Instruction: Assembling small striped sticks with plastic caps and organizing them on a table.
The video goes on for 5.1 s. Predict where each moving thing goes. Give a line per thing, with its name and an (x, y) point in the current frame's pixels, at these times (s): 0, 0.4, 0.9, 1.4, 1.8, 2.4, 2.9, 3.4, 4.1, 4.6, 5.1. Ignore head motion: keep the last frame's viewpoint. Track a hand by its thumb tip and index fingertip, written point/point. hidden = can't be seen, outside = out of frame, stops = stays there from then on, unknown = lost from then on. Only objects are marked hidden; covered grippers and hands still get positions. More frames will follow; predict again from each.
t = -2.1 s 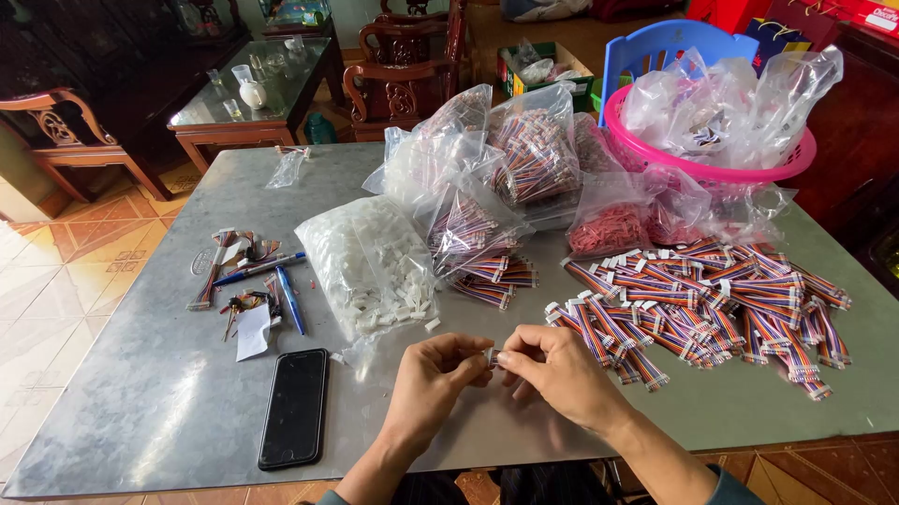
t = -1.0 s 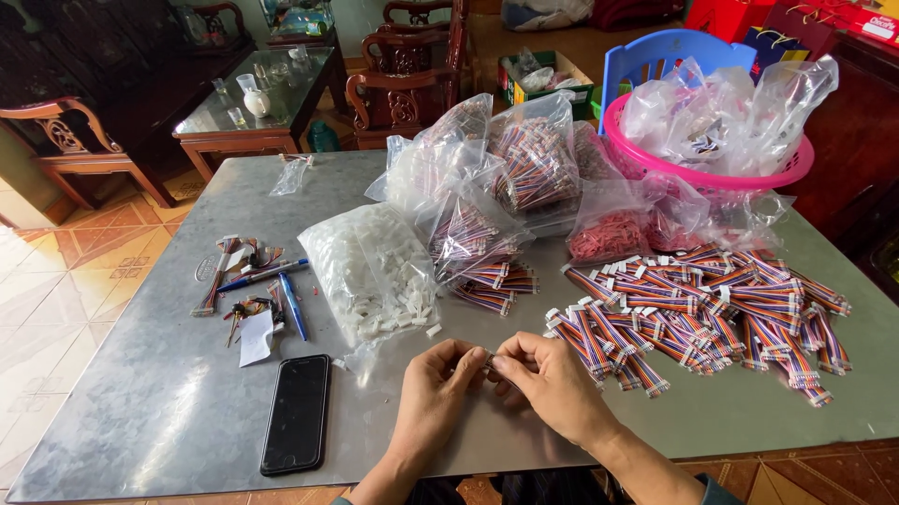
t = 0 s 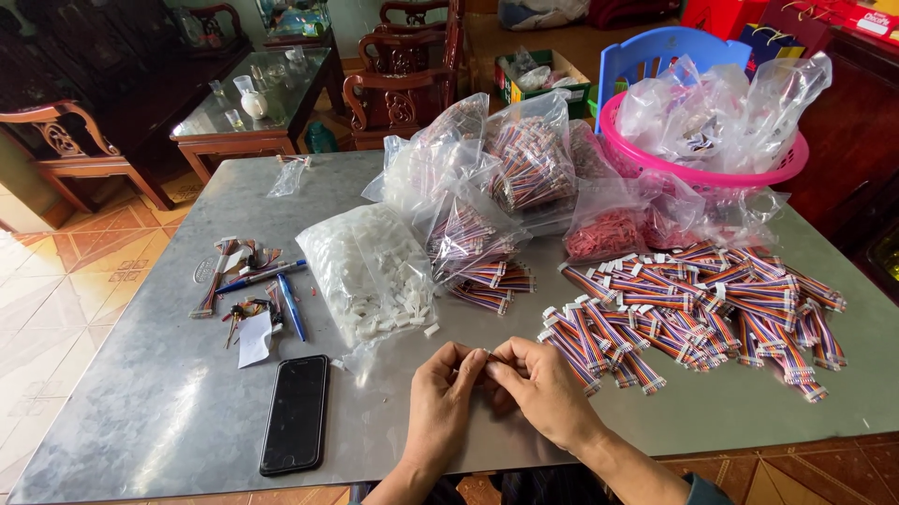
striped ribbon cable: hidden hidden hidden (482, 335) (488, 331) (494, 345) (508, 368) (501, 391) (513, 391) (502, 362) (503, 352)
small white plastic connector: (431, 330) (431, 330) (431, 330) (431, 330) (431, 330) (431, 330) (431, 330) (431, 330) (431, 330) (431, 330) (455, 336)
left hand: (482, 352)/(480, 377) (489, 354)/(495, 352) (486, 353)/(491, 357) (474, 348)/(470, 345) (495, 368)/(479, 343) (498, 377)/(481, 332) (500, 388)/(499, 350) (493, 357)/(491, 362) (499, 359)/(493, 360) (488, 350)/(484, 355) (437, 336)/(431, 340)
right hand: (485, 362)/(490, 380) (535, 306)/(538, 299) (484, 317)/(491, 313) (489, 351)/(495, 355) (488, 355)/(489, 364) (487, 355)/(490, 371) (495, 354)/(503, 372) (483, 369)/(478, 377) (496, 367)/(507, 386) (491, 358)/(495, 372) (498, 351)/(505, 369)

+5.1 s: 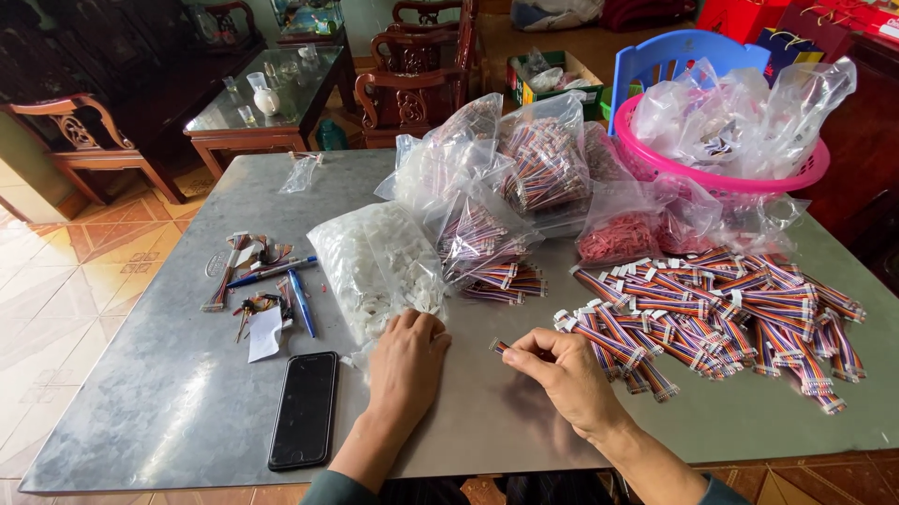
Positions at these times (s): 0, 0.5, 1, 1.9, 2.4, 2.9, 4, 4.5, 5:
small white plastic connector: (464, 336) (489, 344) (490, 348) (497, 354) (495, 360) (495, 358) hidden hidden hidden
left hand: (444, 337)/(437, 340) (491, 349)/(489, 349) (485, 344)/(493, 335) (493, 351)/(501, 344) (492, 363)/(500, 349) (491, 360)/(500, 350) (488, 349)/(492, 371) (486, 348)/(487, 370) (487, 348)/(482, 376)

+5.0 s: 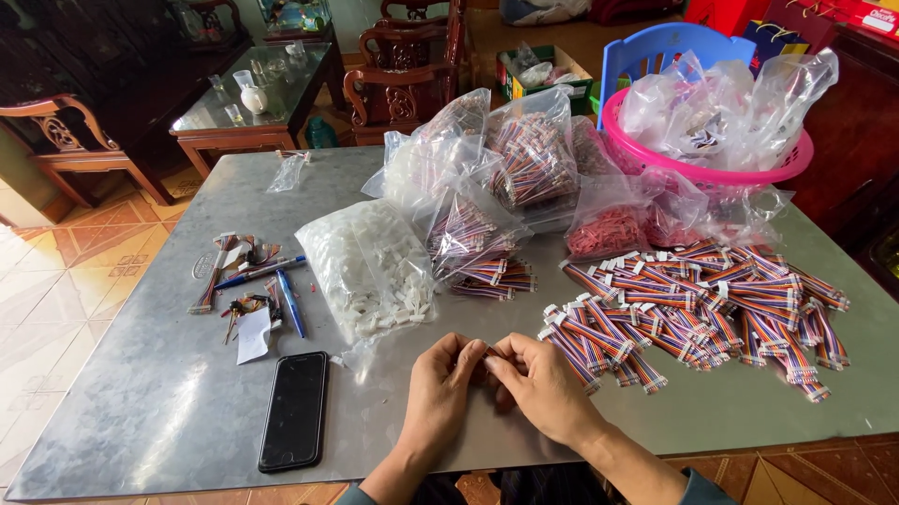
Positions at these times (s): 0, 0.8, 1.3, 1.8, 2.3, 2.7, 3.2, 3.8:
striped ribbon cable: hidden hidden (496, 320) (491, 326) (501, 347) (510, 365) (510, 394) (499, 350)
left hand: (480, 343)/(475, 372) (489, 358)/(493, 365) (495, 348)/(498, 348) (491, 362)/(490, 361) (502, 376)/(501, 382) (517, 391)/(513, 400) (496, 358)/(492, 362) (455, 323)/(452, 328)
right hand: (486, 358)/(493, 377) (527, 288)/(532, 267) (494, 354)/(499, 356) (493, 350)/(490, 345) (491, 361)/(489, 363) (497, 352)/(505, 363) (487, 367)/(493, 385) (493, 345)/(498, 361)

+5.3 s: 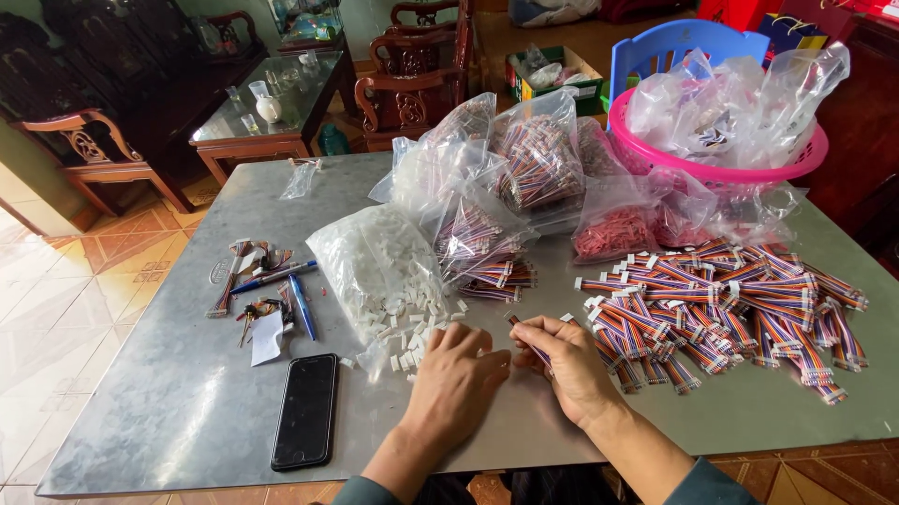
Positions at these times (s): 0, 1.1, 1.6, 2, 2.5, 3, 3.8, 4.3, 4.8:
striped ribbon cable: (532, 345) (497, 350) (501, 351) (503, 354) (511, 359) (504, 351) stops
left hand: (508, 367)/(506, 368) (475, 341)/(481, 335) (479, 343)/(486, 337) (482, 346)/(491, 340) (489, 358)/(495, 343) (488, 353)/(494, 342) (486, 352)/(491, 336) (484, 351)/(485, 337) (483, 340)/(490, 343)
right hand: (517, 329)/(514, 334) (497, 354)/(496, 365) (500, 353)/(500, 367) (502, 355)/(511, 375) (510, 356)/(516, 374) (505, 354)/(507, 368) (496, 356)/(503, 368) (492, 357)/(498, 366) (494, 357)/(492, 363)

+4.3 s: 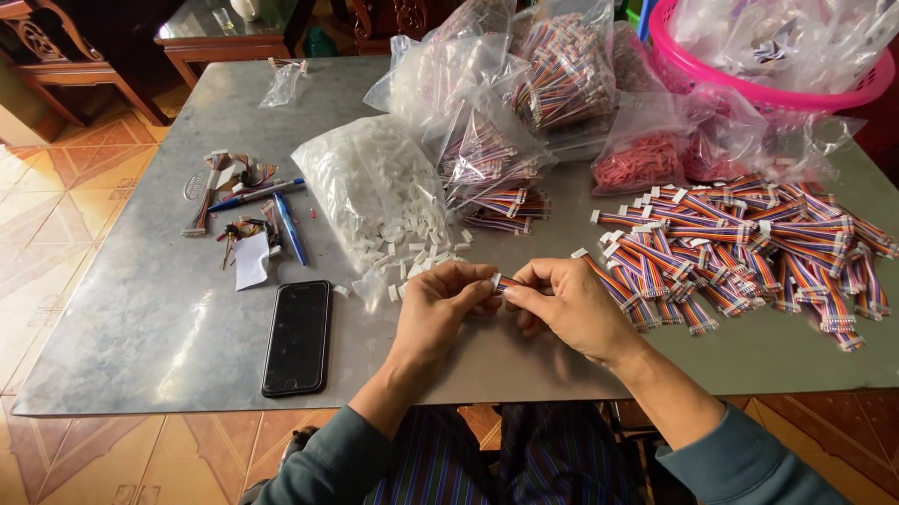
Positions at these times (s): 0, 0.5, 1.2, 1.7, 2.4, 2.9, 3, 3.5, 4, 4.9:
striped ribbon cable: hidden hidden hidden hidden hidden (509, 248) (509, 254) (496, 268) (501, 269) (521, 307)
left hand: (490, 285)/(492, 270) (490, 273)/(497, 277) (482, 276)/(490, 291) (485, 275)/(493, 292) (511, 304)/(503, 308) (492, 290)/(491, 299) (494, 290)/(492, 298) (511, 299)/(506, 291) (509, 310)/(503, 296) (521, 338)/(521, 338)
right hand: (500, 291)/(505, 301) (502, 291)/(500, 298) (503, 284)/(499, 297) (496, 294)/(490, 303) (527, 229)/(521, 217) (522, 252)/(519, 244) (527, 268)/(522, 256) (506, 289)/(508, 287) (497, 296)/(505, 293) (510, 293)/(510, 298)

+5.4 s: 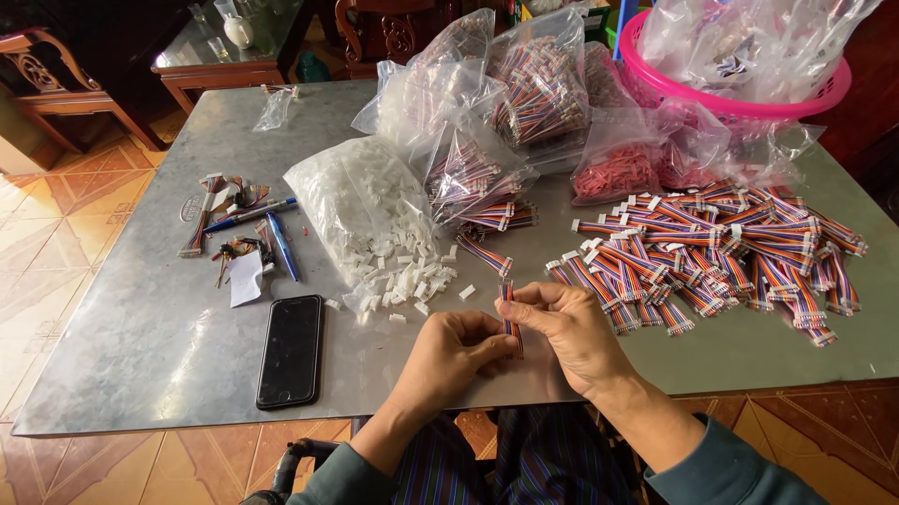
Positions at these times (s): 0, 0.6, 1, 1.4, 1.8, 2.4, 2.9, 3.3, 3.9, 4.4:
striped ribbon cable: (510, 318) (503, 339) (503, 350) (504, 349) (505, 318) (509, 322) (504, 348) (501, 358) (482, 338) (497, 313)
left hand: (519, 342)/(517, 344) (488, 318)/(488, 307) (491, 312)/(492, 320) (493, 310)/(492, 320) (515, 338)/(518, 344) (517, 347)/(515, 363) (500, 315)/(492, 315) (502, 320)/(487, 330) (472, 325)/(466, 339) (409, 325)/(408, 322)
right hand: (498, 304)/(503, 304) (483, 318)/(488, 324) (488, 322)/(491, 342) (489, 323)/(500, 344) (501, 305)/(501, 306) (502, 308)/(502, 308) (493, 330)/(497, 340) (488, 331)/(493, 349) (480, 335)/(478, 349) (495, 312)/(498, 325)

